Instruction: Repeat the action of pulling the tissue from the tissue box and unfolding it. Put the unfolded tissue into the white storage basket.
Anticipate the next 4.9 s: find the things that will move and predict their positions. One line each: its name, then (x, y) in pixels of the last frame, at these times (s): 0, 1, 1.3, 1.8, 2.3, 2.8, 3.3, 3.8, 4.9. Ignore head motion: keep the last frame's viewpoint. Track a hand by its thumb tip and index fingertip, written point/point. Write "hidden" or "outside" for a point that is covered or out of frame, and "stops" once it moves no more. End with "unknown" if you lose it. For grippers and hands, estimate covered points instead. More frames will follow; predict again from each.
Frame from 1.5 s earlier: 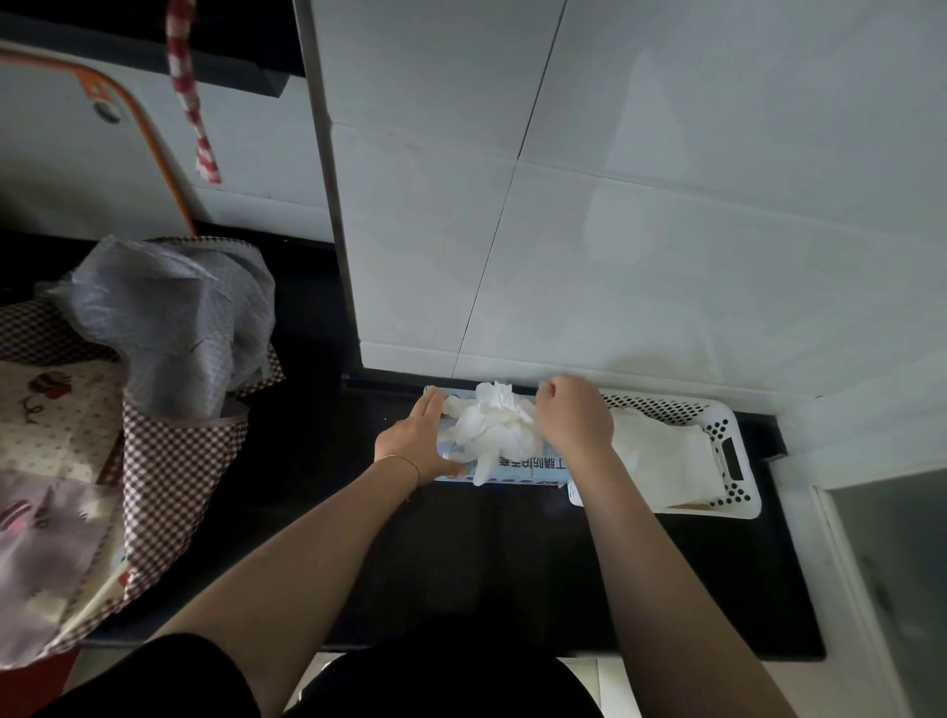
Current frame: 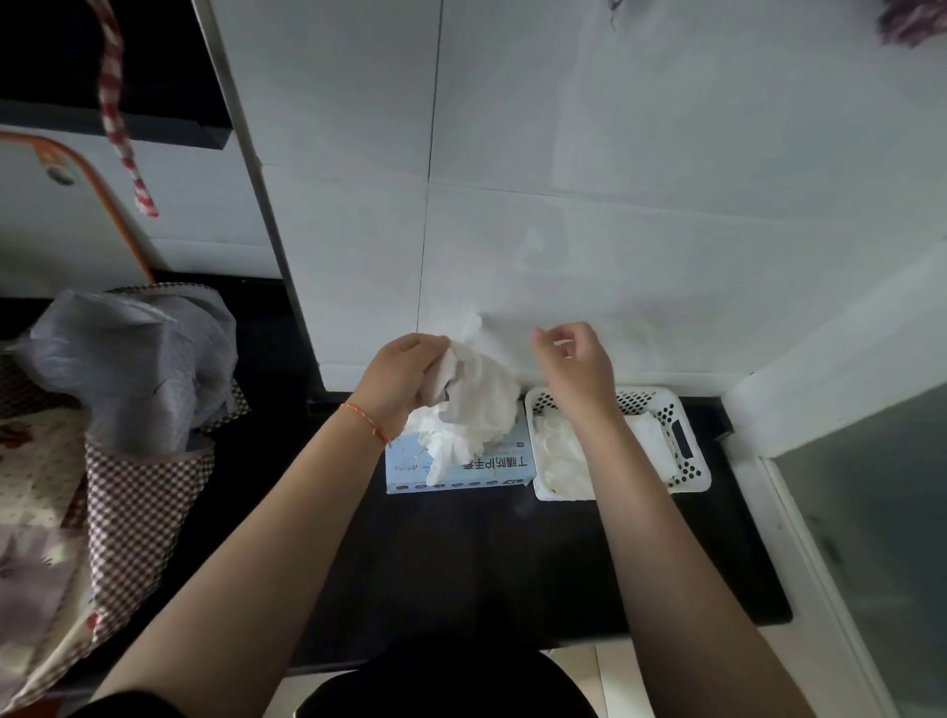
white disposable glove: (476, 388) (585, 415) (603, 424) (670, 408) (664, 417) (671, 426) (669, 428) (644, 439) (644, 439)
left hand: (443, 344)/(451, 354) (552, 406)/(552, 369) (559, 383)/(567, 394) (597, 410)/(586, 422) (581, 396)/(574, 398) (587, 399)/(596, 392) (618, 468)/(606, 416) (610, 438)/(596, 407) (472, 397)/(461, 404)
right hand: (534, 327)/(546, 337) (561, 359)/(573, 384) (602, 369)/(593, 377) (623, 348)/(625, 367) (641, 380)/(640, 392) (659, 413)/(654, 419) (652, 454)/(648, 430) (625, 417)/(629, 413) (536, 390)/(528, 395)

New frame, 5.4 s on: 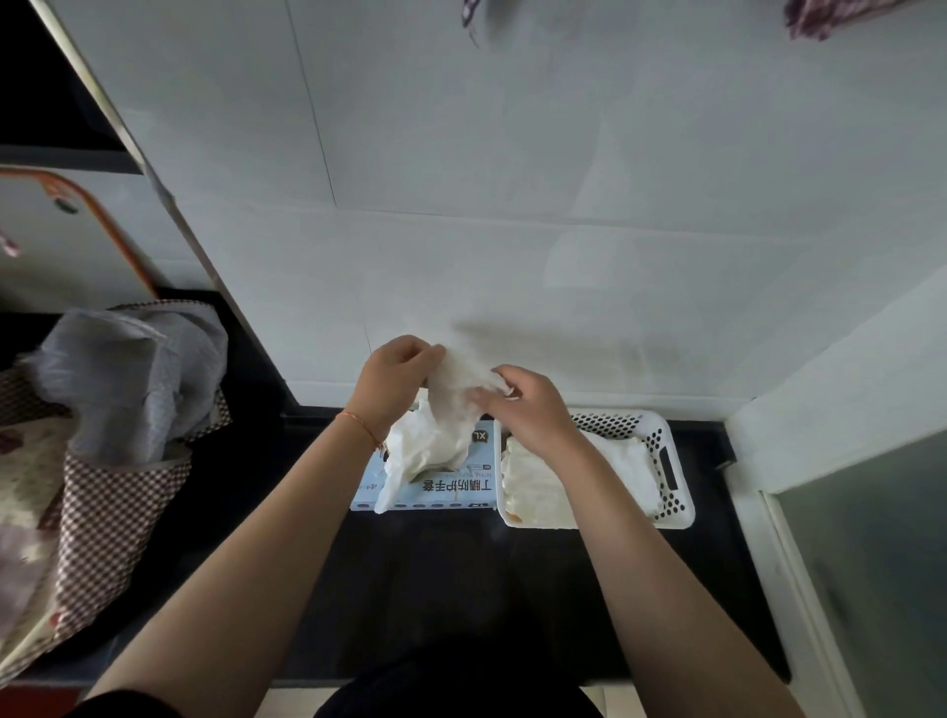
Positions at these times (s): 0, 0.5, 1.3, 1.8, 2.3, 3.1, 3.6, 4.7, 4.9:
white disposable glove: (453, 392) (498, 410) (500, 395) (505, 397) (480, 403) (553, 453) (582, 428) (624, 446) (644, 446)
left hand: (438, 350)/(435, 368) (490, 370)/(483, 388) (462, 365)/(470, 368) (485, 395)/(503, 360) (459, 371)/(477, 340) (536, 403)/(536, 395) (541, 408)/(531, 411) (557, 429)/(559, 429) (563, 446)/(579, 429)
right hand: (469, 387)/(480, 392) (519, 342)/(530, 388) (534, 357)/(529, 363) (505, 405)/(515, 379) (505, 420)/(504, 412) (548, 378)/(550, 377) (602, 346)/(596, 348) (631, 452)/(619, 446) (631, 468)/(620, 448)

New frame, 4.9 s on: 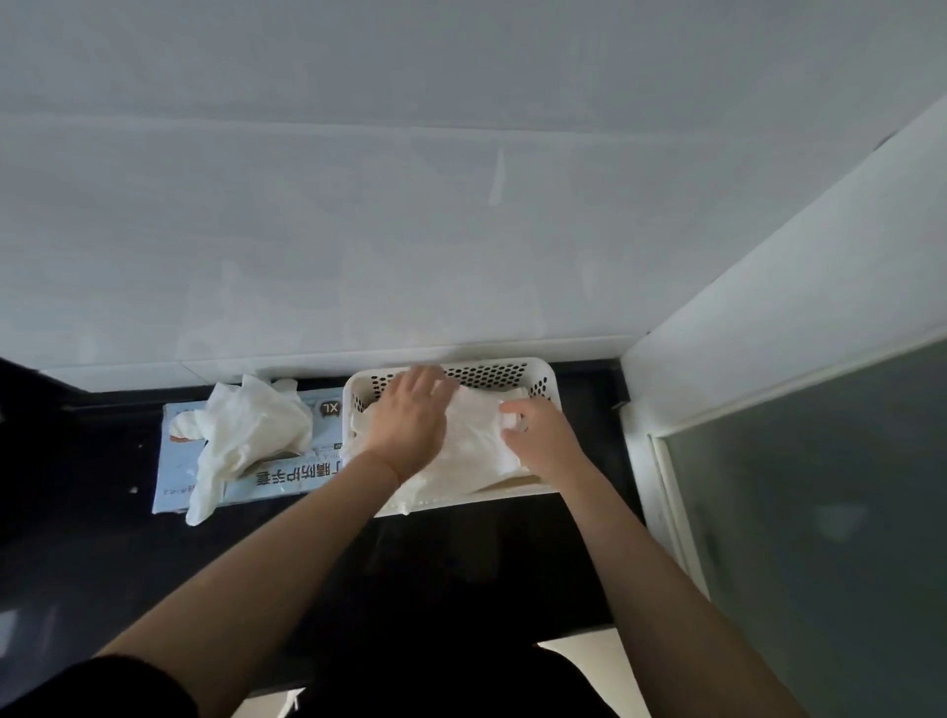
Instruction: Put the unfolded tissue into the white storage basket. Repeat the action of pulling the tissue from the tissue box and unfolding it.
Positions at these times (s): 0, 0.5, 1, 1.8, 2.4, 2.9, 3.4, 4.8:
white disposable glove: (466, 441) (466, 433) (354, 494) (354, 494) (354, 494) (354, 494) hidden hidden
white disposable glove: hidden hidden (217, 421) outside outside (198, 467) (365, 480) (358, 490)
left hand: (427, 411)/(448, 388) (451, 465)/(449, 405) (259, 432)/(248, 422) (209, 351)/(199, 370) (279, 398)/(305, 359) (327, 411)/(325, 414) (376, 405)/(365, 421) (329, 428)/(318, 411)
right hand: (508, 426)/(499, 402) (521, 425)/(515, 408) (349, 414)/(354, 405) (255, 381)/(272, 373) (301, 392)/(278, 334) (397, 334)/(383, 345) (493, 403)/(486, 383) (431, 415)/(432, 395)

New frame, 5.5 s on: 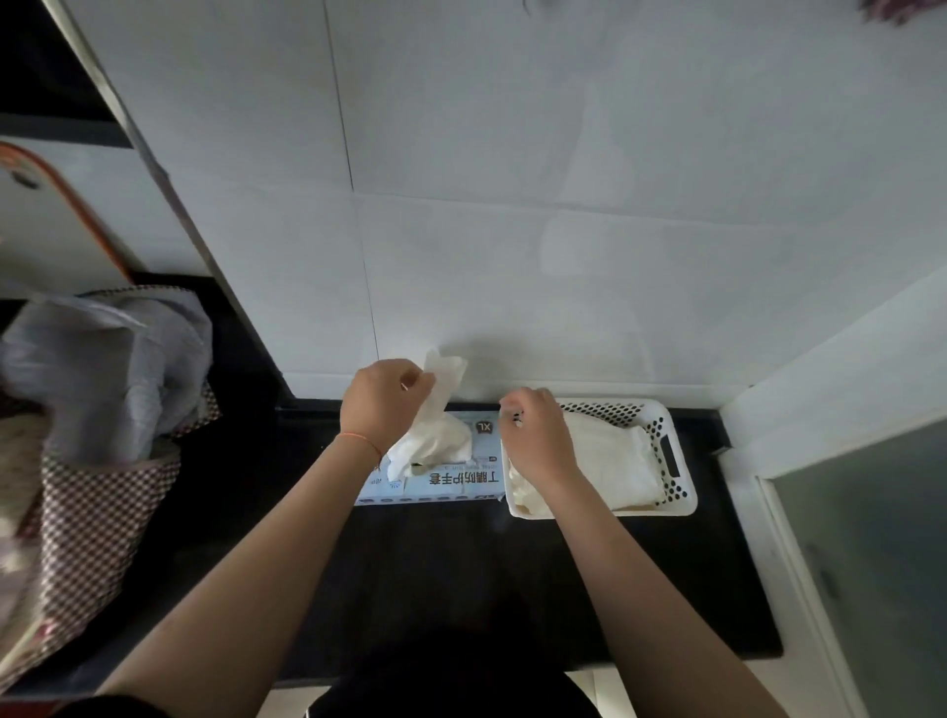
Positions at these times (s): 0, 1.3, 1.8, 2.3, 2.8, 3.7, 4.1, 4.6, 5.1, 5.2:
white disposable glove: (436, 388) (595, 419) (568, 445) (619, 453) (615, 451) (606, 462) (606, 462) (606, 462) (606, 462) hidden
white disposable glove: hidden hidden hidden hidden hidden (443, 422) (469, 401) (504, 421) (583, 420) (595, 423)
left hand: (425, 372)/(418, 395) (538, 411)/(522, 419) (541, 413)/(532, 414) (584, 452)/(580, 425) (581, 488)/(563, 418) (414, 395)/(406, 420) (456, 375)/(452, 379) (483, 404)/(488, 361) (547, 423)/(539, 418) (553, 422)/(541, 417)
right hand: (505, 408)/(501, 404) (581, 381)/(598, 383) (619, 436)/(628, 425) (648, 450)/(622, 441) (651, 449)/(641, 438) (519, 430)/(515, 437) (472, 386)/(490, 360) (518, 381)/(515, 373) (599, 360)/(597, 365) (611, 359)/(610, 363)

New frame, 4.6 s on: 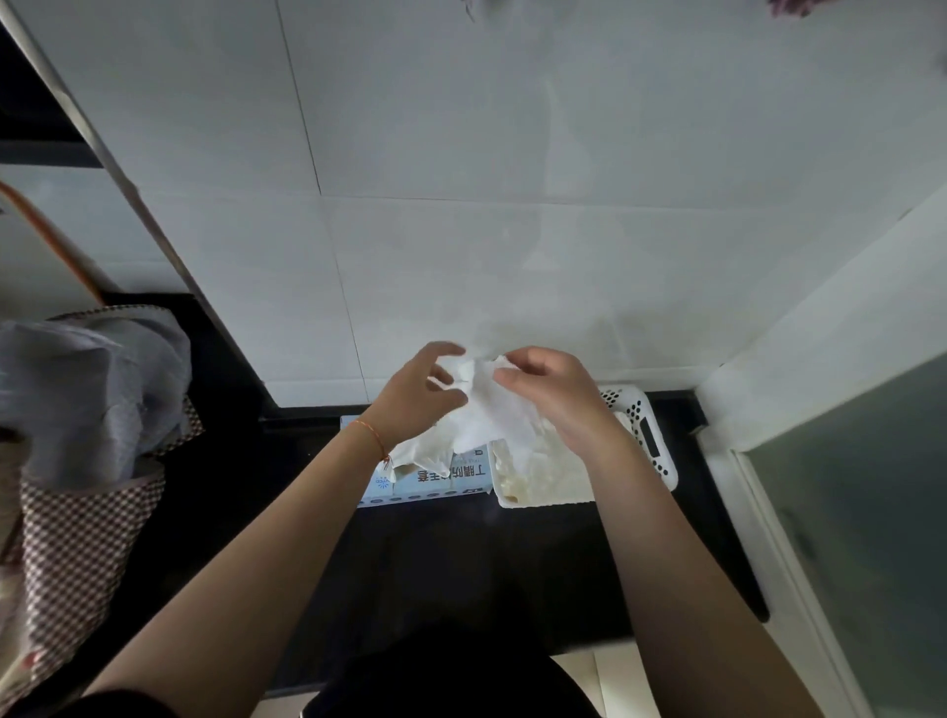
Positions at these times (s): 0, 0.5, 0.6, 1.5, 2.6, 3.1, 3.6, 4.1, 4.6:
white disposable glove: (482, 407) (557, 401) (569, 403) (587, 438) (601, 440) (590, 443) stops
white disposable glove: hidden hidden hidden (427, 446) (427, 446) (436, 450) (423, 390) (495, 388) (533, 421)
left hand: (464, 397)/(467, 355) (527, 411)/(519, 406) (532, 409)/(521, 405) (554, 402)/(558, 396) (587, 475)/(570, 412) (424, 451)/(410, 443) (389, 350)/(391, 370) (478, 359)/(472, 371) (517, 390)/(528, 367)
right hand: (496, 371)/(493, 364) (571, 346)/(570, 351) (582, 344)/(582, 348) (629, 433)/(617, 430) (624, 434)/(626, 395) (501, 430)/(495, 422) (502, 410)/(489, 407) (496, 360)/(508, 373) (548, 364)/(560, 379)

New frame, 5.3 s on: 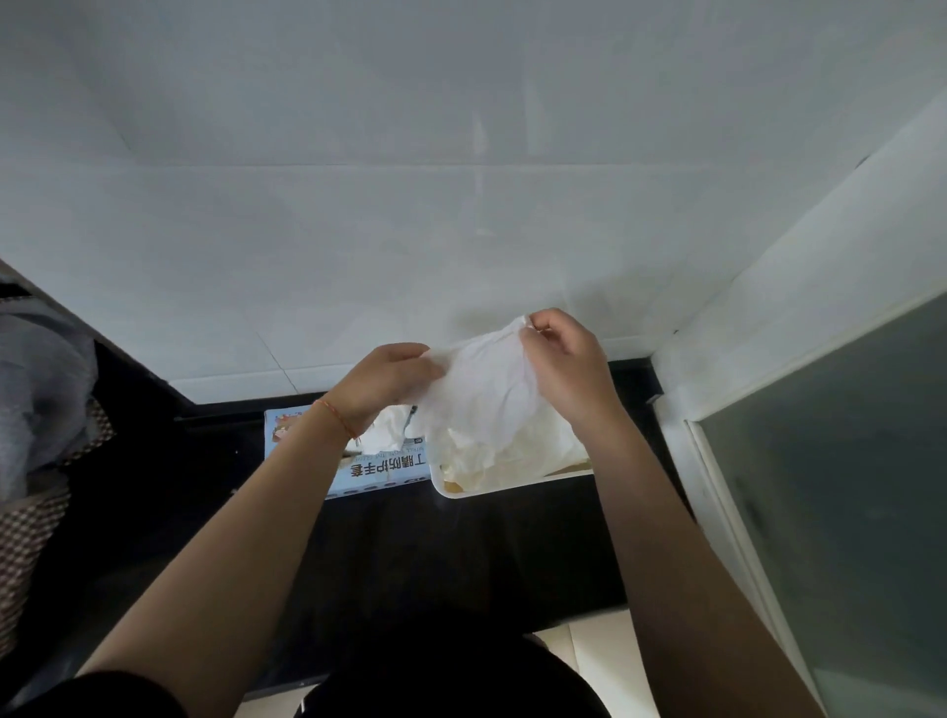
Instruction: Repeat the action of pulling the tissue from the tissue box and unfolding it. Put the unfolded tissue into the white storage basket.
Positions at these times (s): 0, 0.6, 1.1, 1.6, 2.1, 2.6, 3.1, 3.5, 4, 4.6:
white disposable glove: (481, 391) (519, 425) (546, 421) (502, 441) stops
white disposable glove: (385, 431) (385, 431) (385, 431) (385, 431) (383, 403) (407, 376) (433, 368) (446, 407) (463, 407) (465, 424)
left hand: (443, 369)/(440, 380) (492, 388)/(485, 376) (530, 455)/(514, 402) (497, 409)/(492, 383) (361, 378)/(362, 393) (385, 336)/(384, 346) (407, 365)/(401, 342) (441, 361)/(448, 371) (467, 391)/(436, 398) (457, 392)/(437, 403)
right hand: (527, 326)/(524, 342) (572, 396)/(567, 390) (586, 413)/(579, 382) (572, 410)/(568, 398) (495, 400)/(496, 401) (412, 363)/(424, 373) (449, 355)/(446, 344) (476, 364)/(469, 351) (491, 325)/(496, 330) (531, 386)/(538, 372)

